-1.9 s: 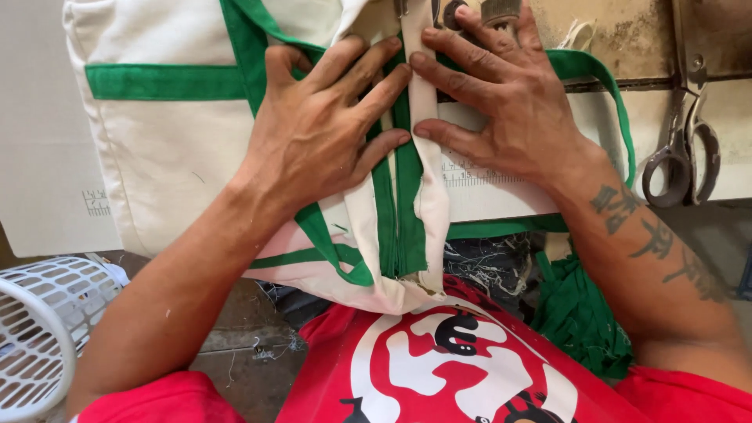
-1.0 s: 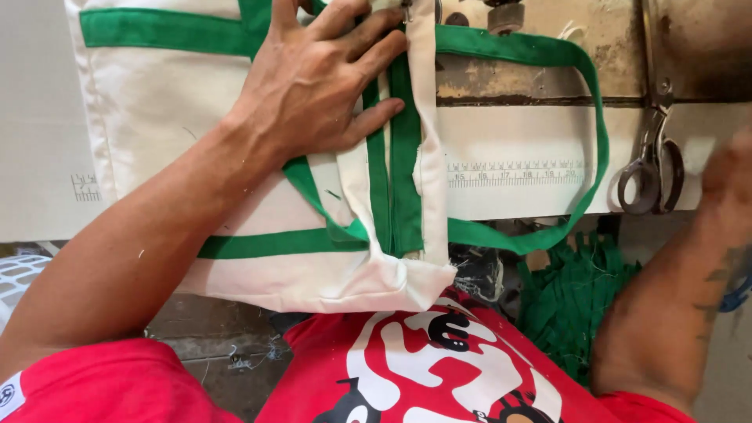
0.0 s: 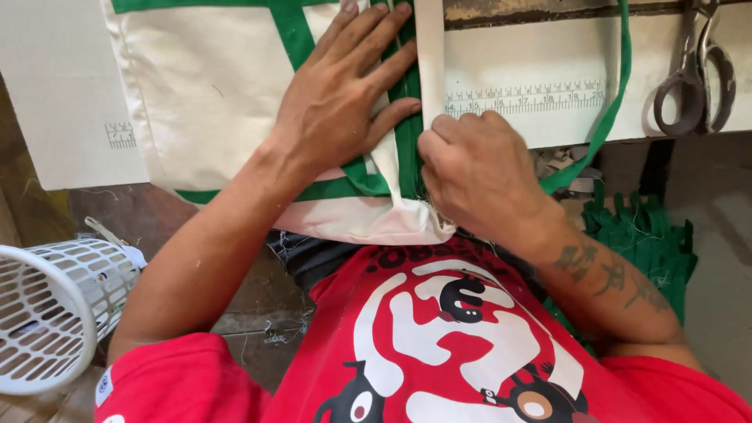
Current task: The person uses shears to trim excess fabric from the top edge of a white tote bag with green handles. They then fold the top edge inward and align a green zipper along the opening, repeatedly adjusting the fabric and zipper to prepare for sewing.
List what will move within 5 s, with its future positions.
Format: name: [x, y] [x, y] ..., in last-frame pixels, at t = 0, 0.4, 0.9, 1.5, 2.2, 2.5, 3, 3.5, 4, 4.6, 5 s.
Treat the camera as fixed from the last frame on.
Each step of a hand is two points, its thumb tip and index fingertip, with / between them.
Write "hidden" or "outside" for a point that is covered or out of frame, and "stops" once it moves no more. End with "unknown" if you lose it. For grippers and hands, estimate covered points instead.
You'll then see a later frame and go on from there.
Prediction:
white tote bag with green handles and zipper: [276, 112] [276, 110] [279, 102] [272, 95] [276, 93] [276, 92] [272, 84] [272, 102] [275, 103] [273, 94] [272, 89]
left hand: [421, 99]/[422, 40] [432, 74]/[413, 50] [419, 101]/[437, 36] [416, 102]/[413, 19] [413, 96]/[419, 39] [401, 69]/[416, 3] [436, 257]/[410, 188] [429, 113]/[407, 97] [417, 133]/[398, 122] [407, 134]/[407, 121] [407, 135]/[413, 115]
right hand: [429, 154]/[443, 165] [432, 158]/[452, 165] [429, 66]/outside [417, 86]/outside [408, 95]/[413, 4] [405, 62]/outside [401, 40]/outside [419, 150]/[451, 139] [426, 156]/[460, 154] [430, 170]/[425, 159] [426, 172]/[429, 161]

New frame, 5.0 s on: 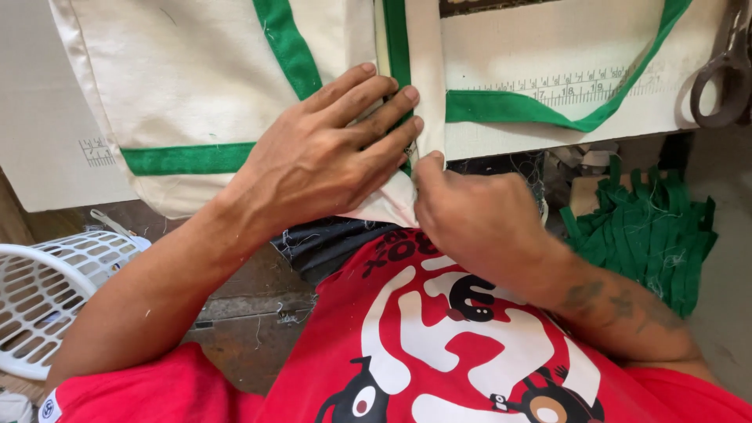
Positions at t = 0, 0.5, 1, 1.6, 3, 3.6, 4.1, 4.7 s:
white tote bag with green handles and zipper: [253, 100] [234, 88] [235, 77] [221, 25] [246, 58] [259, 55] [254, 56] [247, 48]
left hand: [408, 147]/[414, 123] [414, 113]/[388, 95] [406, 112]/[412, 72] [392, 5]/outside [363, 242]/[330, 208] [373, 83]/[396, 49] [455, 124]/[437, 79] [393, 63]/[393, 36]
right hand: [430, 179]/[433, 165] [417, 128]/[408, 24] [417, 125]/[408, 39] [413, 46]/outside [382, 107]/[366, 74] [477, 123]/[482, 151] [434, 72]/[464, 51] [424, 111]/[428, 105]

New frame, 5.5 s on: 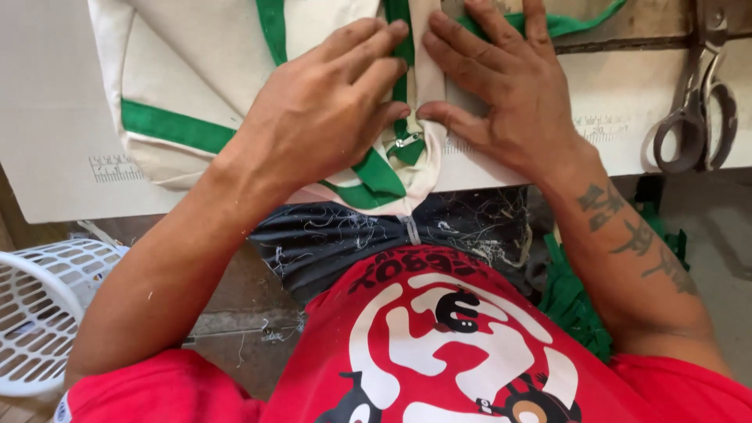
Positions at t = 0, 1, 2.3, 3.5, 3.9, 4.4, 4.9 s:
white tote bag with green handles and zipper: [264, 82] [250, 68] [260, 45] [262, 21] [269, 12] [262, 19] [258, 30]
left hand: [409, 107]/[403, 53] [398, 88]/[412, 39] [388, 28]/outside [435, 78]/[415, 57] [436, 107]/[382, 90] [423, 101]/[401, 62] [416, 122]/[400, 61]
right hand: [420, 105]/[424, 30] [408, 88]/[409, 25] unknown

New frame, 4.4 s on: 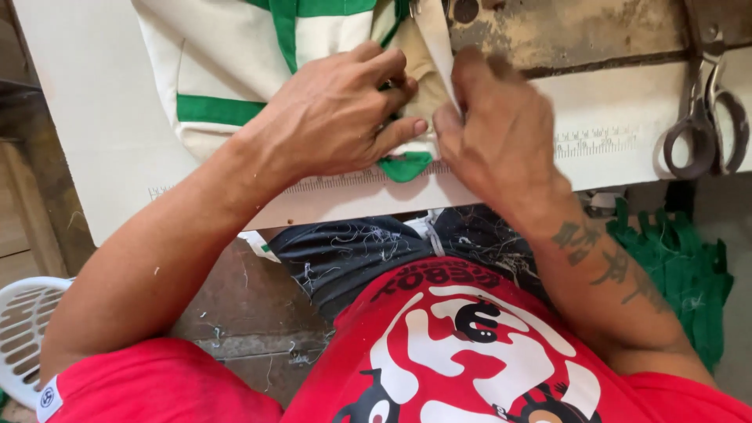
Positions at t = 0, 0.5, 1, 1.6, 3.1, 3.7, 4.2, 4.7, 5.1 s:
white tote bag with green handles and zipper: [288, 65] [284, 73] [283, 74] [280, 86] [239, 61] [243, 85] [255, 71] [260, 70] [254, 76]
left hand: [428, 124]/[407, 91] [423, 142]/[407, 90] [431, 121]/[436, 47] [418, 148]/[418, 77] [471, 149]/[423, 123] [408, 103]/[406, 74] [452, 47]/[424, 73] [427, 53]/[436, 42] [402, 107]/[441, 70]
right hand: [445, 99]/[464, 94] [426, 122]/[426, 63] [436, 84]/[442, 30] [419, 117]/[418, 69] [424, 140]/[416, 107] [453, 116]/[423, 102] [458, 128]/[444, 112] [470, 105]/[449, 93] [447, 134]/[441, 115]

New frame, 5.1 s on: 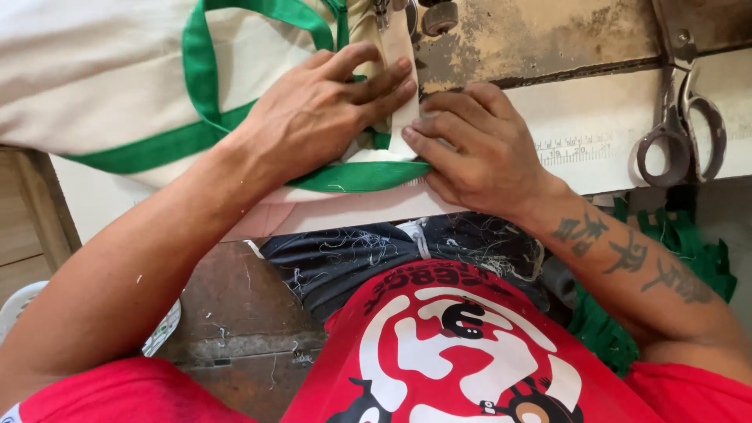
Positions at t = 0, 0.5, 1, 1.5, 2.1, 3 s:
white tote bag with green handles and zipper: [223, 94] [234, 127] [236, 118] [234, 101] [231, 112] [215, 118]
left hand: [376, 118]/[412, 81] [372, 126]/[390, 90] [366, 117]/[393, 82] [357, 98]/[391, 69] [290, 145]/[303, 150] [364, 117]/[380, 61]
right hand: [416, 146]/[410, 128] [410, 142]/[402, 115] [411, 133]/[408, 105] [406, 115]/[407, 99] [401, 119]/[388, 94] [419, 143]/[397, 110]

